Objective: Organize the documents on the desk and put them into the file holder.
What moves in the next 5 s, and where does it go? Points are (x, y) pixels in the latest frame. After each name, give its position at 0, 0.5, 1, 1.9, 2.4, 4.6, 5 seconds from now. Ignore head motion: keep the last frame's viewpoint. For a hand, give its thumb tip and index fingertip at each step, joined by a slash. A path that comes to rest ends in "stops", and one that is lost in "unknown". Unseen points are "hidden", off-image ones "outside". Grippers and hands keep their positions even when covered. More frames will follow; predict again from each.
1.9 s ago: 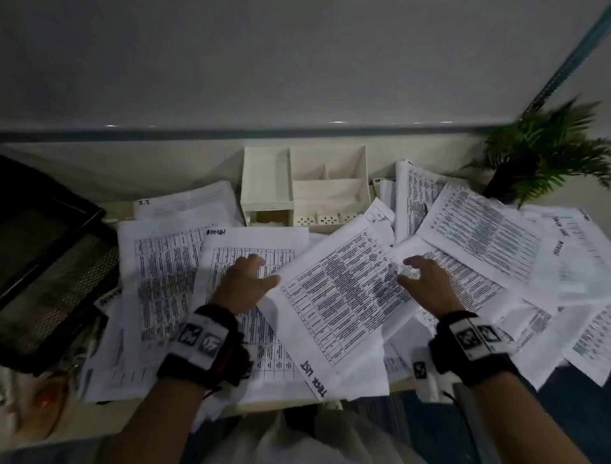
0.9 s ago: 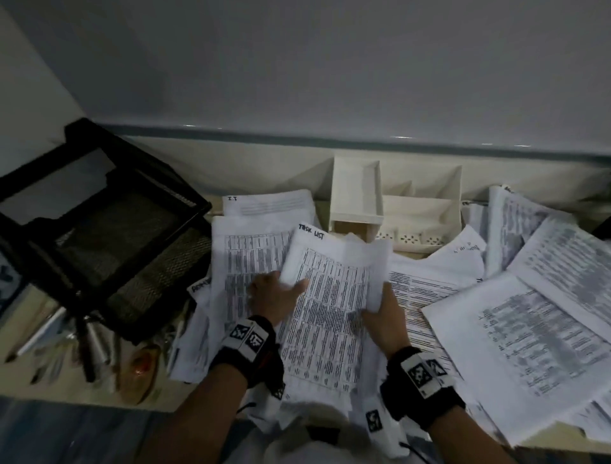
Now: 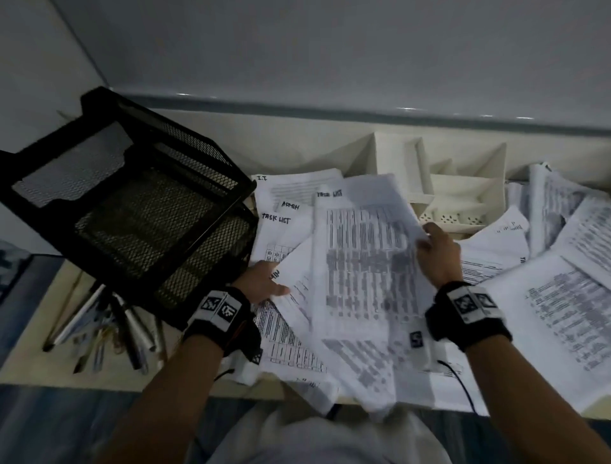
stack of printed sheets headed TASK LIST: (363, 273) (358, 300) (286, 307) (293, 296) (299, 290) (136, 200) (136, 200)
left hand: (288, 289)/(286, 276) (265, 241)/(238, 230) (241, 250)/(236, 257) (267, 243)/(267, 237) (275, 236)/(249, 245) (108, 132)/(55, 102) (289, 238)/(282, 248)
right hand: (423, 244)/(419, 237) (411, 281)/(409, 277) (323, 294)/(321, 273) (334, 197)/(321, 199) (344, 260)/(344, 254) (219, 158)/(212, 140) (349, 277)/(383, 246)

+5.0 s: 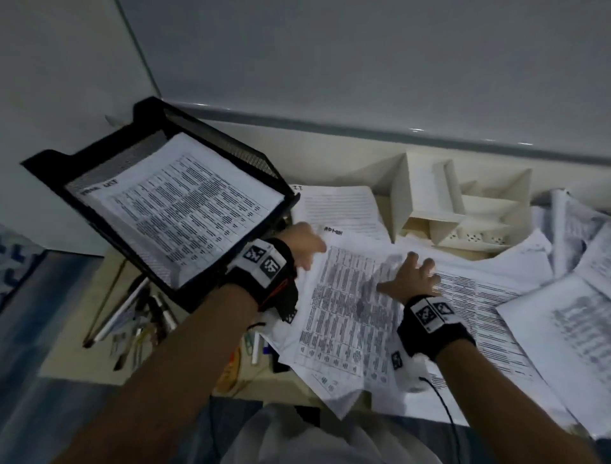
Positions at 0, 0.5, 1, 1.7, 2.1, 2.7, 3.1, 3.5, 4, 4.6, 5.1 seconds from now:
stack of printed sheets headed ADMIN: (344, 306) (352, 311) (339, 287) (351, 250) (339, 259) (376, 213) (362, 278) (350, 264) (470, 229) (414, 313) (407, 292)
left hand: (324, 248)/(317, 257) (309, 278)/(304, 279) (285, 256)/(290, 250) (280, 258)/(274, 255) (287, 250)/(287, 249) (324, 286)/(311, 272) (290, 268)/(289, 269) (309, 249)/(304, 241) (389, 218)/(381, 223) (371, 294)/(362, 288) (368, 286)/(358, 285)
right hand: (376, 287)/(409, 260) (379, 290)/(398, 281) (420, 284)/(413, 275) (405, 196)/(398, 195) (394, 228)/(392, 232) (425, 212)/(415, 213) (400, 273)/(395, 269) (429, 294)/(450, 268) (517, 325)/(527, 301) (483, 280)/(477, 261) (462, 272)/(470, 261)

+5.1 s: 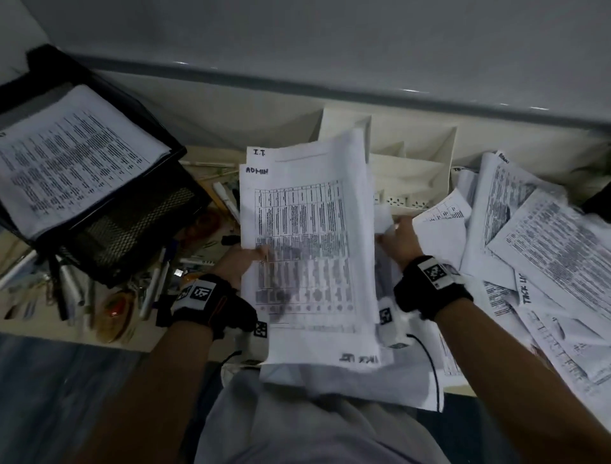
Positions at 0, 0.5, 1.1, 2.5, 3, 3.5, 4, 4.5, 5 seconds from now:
stack of printed sheets headed ADMIN: (305, 254) (308, 277) (331, 72) (200, 85) (91, 141) (126, 161) (104, 153) stops
stack of printed sheets headed TASK LIST: hidden hidden (328, 312) (328, 312) (328, 312) (328, 312) (328, 312) (356, 279) (420, 294)
left hand: (270, 247)/(267, 248) (272, 260)/(260, 254) (229, 13)/outside (119, 73)/(114, 76) unknown
right hand: (372, 236)/(386, 226) (341, 220)/(343, 227) (425, 93)/(402, 98) (268, 124)/(271, 118) (128, 141)/(133, 124) (151, 143)/(146, 126) (335, 279)/(347, 245) (395, 267)/(405, 251) (466, 295)/(492, 289)

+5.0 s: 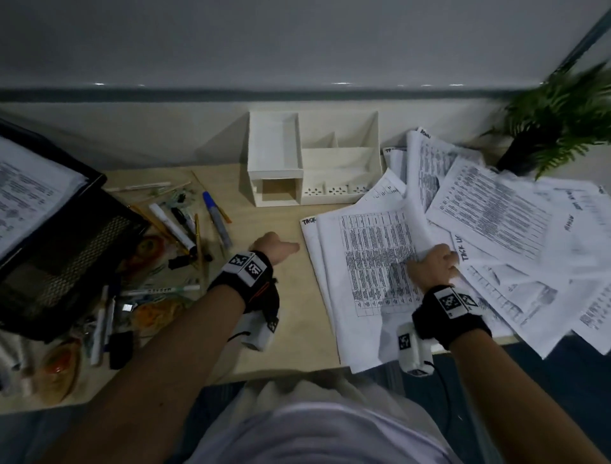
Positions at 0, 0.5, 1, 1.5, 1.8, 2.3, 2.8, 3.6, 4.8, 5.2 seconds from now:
stack of printed sheets headed TASK LIST: (377, 273) (364, 245) (392, 263) (431, 230) (419, 237) (415, 244) (419, 248) (394, 242) (406, 263) (419, 166)
left hand: (301, 244)/(281, 248) (340, 223)/(343, 200) (372, 237)/(359, 231) (387, 249)/(364, 212) (394, 221)/(392, 230) (371, 230)/(366, 229) (358, 218)/(351, 223) (367, 248)/(344, 240) (399, 231)/(377, 242) (375, 159)/(357, 167)
right hand: (414, 265)/(435, 254) (424, 241)/(453, 219) (500, 227)/(512, 231) (420, 242)/(422, 261) (454, 237)/(464, 213) (449, 233)/(456, 226) (465, 225)/(467, 221) (451, 237)/(452, 217) (436, 242)/(451, 233) (427, 228)/(434, 229)

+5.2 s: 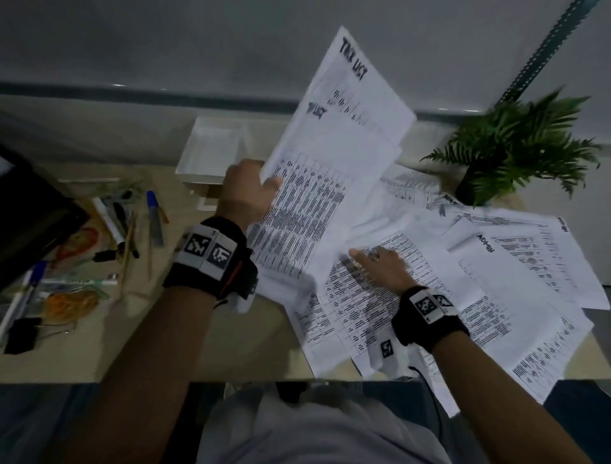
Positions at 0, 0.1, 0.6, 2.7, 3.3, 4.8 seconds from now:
stack of printed sheets headed TASK LIST: (320, 182) (333, 153) (326, 204) outside outside hidden
loose bundle of printed table sheets: (458, 297) (458, 297) (458, 297) hidden (375, 259) (342, 231)
left hand: (281, 172)/(270, 179) (286, 145)/(279, 147) (296, 156)/(281, 140) outside (211, 189)/(212, 193) (309, 210)/(303, 205)
right hand: (346, 247)/(369, 250) (345, 224)/(365, 209) (395, 184)/(409, 153) outside (330, 222)/(340, 215) (449, 269)/(483, 264)

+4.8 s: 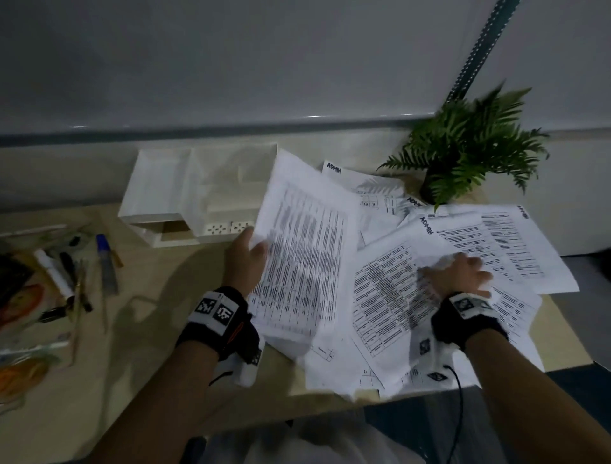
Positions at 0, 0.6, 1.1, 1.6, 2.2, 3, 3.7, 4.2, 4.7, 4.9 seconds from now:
loose bundle of printed table sheets: (305, 254) (353, 291) (348, 277) (316, 313) (311, 262) (304, 290) (328, 295) (470, 141) (316, 295) (303, 311)
left hand: (268, 237)/(262, 230) (314, 242)/(319, 253) (310, 231)/(298, 232) (282, 269)/(283, 249) (268, 241)/(272, 243) (261, 272)/(261, 273) (280, 273)/(249, 274) (269, 301)/(237, 286) (230, 293)/(215, 283) (229, 293)/(213, 291)
right hand: (421, 274)/(453, 264) (391, 276)/(400, 271) (393, 264)/(392, 255) (386, 273)/(389, 252) (370, 306)/(367, 293) (429, 284)/(435, 280) (374, 279)/(374, 260) (537, 181)/(546, 162) (359, 269)/(355, 264) (342, 281)/(333, 268)

